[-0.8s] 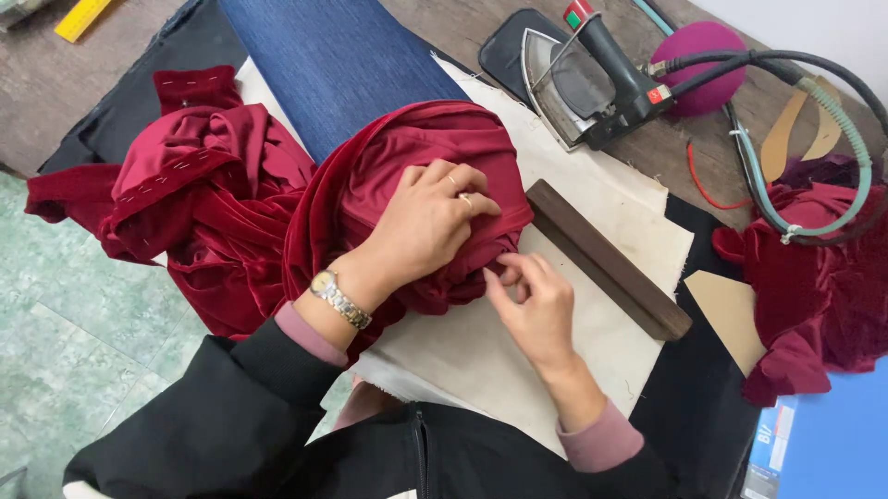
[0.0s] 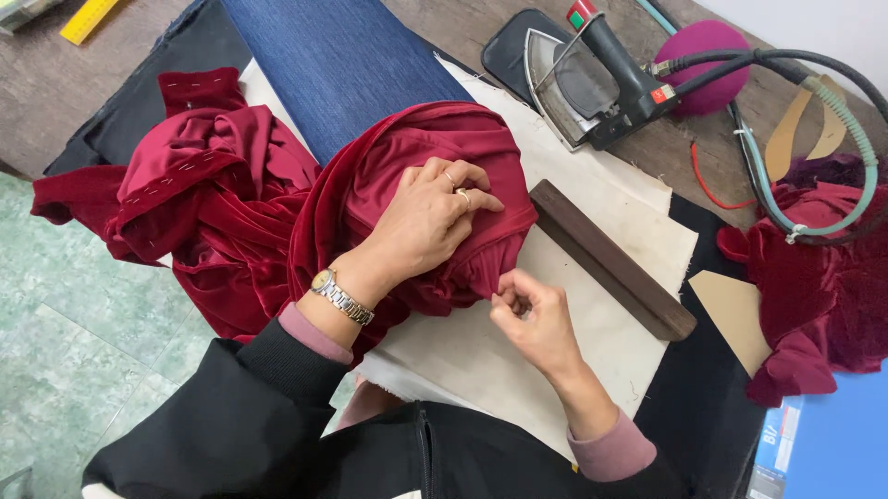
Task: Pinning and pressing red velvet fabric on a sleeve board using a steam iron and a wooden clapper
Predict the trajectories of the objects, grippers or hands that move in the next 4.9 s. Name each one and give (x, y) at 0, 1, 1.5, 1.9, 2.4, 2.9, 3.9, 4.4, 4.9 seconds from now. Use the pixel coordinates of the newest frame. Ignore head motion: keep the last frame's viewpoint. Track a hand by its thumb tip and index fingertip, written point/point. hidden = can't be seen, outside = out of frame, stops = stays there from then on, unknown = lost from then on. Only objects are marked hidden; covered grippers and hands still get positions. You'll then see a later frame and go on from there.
red velvet garment: (305, 218) (296, 219) (288, 209) (288, 218) (261, 232) (252, 249) (222, 196) (229, 187) (232, 196)
steam iron: (592, 83) (592, 83) (592, 83) (590, 79) (611, 197) (546, 260) (565, 78) (568, 69) (568, 69)
dark wooden clapper: (612, 261) (612, 261) (612, 261) (612, 261) (612, 261) (612, 261) (612, 261) (612, 261) (605, 217)
left hand: (467, 218)/(493, 213) (447, 285)/(425, 177) (445, 284)/(424, 178) (448, 286)/(427, 181) (427, 268)/(410, 176) (411, 259)/(400, 181) (383, 255)/(399, 169) (392, 238)/(406, 164) (398, 234)/(414, 168)
right hand: (494, 301)/(494, 299) (546, 203)/(544, 166) (592, 46)/(610, 51) (576, 25)/(593, 53) (608, 166)/(605, 171) (541, 306)/(586, 263) (548, 28)/(570, 41) (571, 160)/(583, 128) (602, 242)/(660, 204)

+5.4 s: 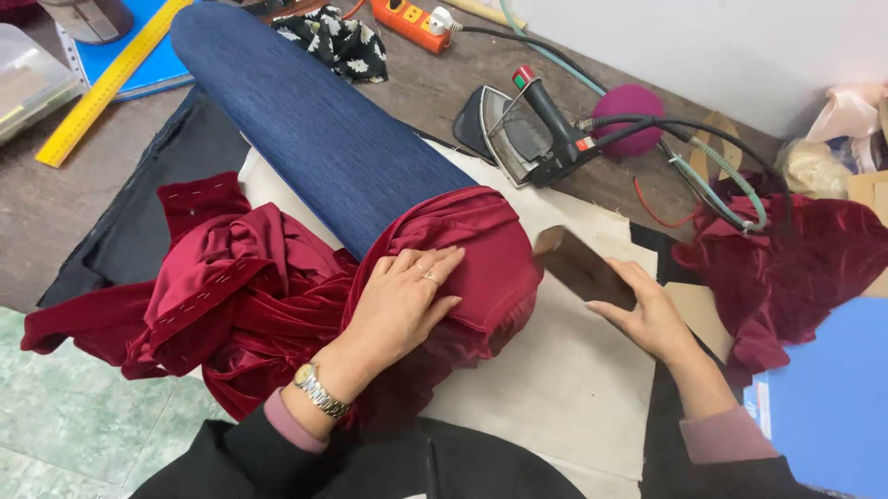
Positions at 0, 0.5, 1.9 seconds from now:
red velvet garment: (312, 302) (337, 303) (363, 344)
dark wooden clapper: (590, 274) (635, 308) (635, 308)
left hand: (451, 302)/(460, 254) (430, 263)/(398, 214) (595, 438)/(594, 418)
right hand: (590, 305)/(598, 262) (594, 217)/(611, 183) (585, 326)/(564, 335)

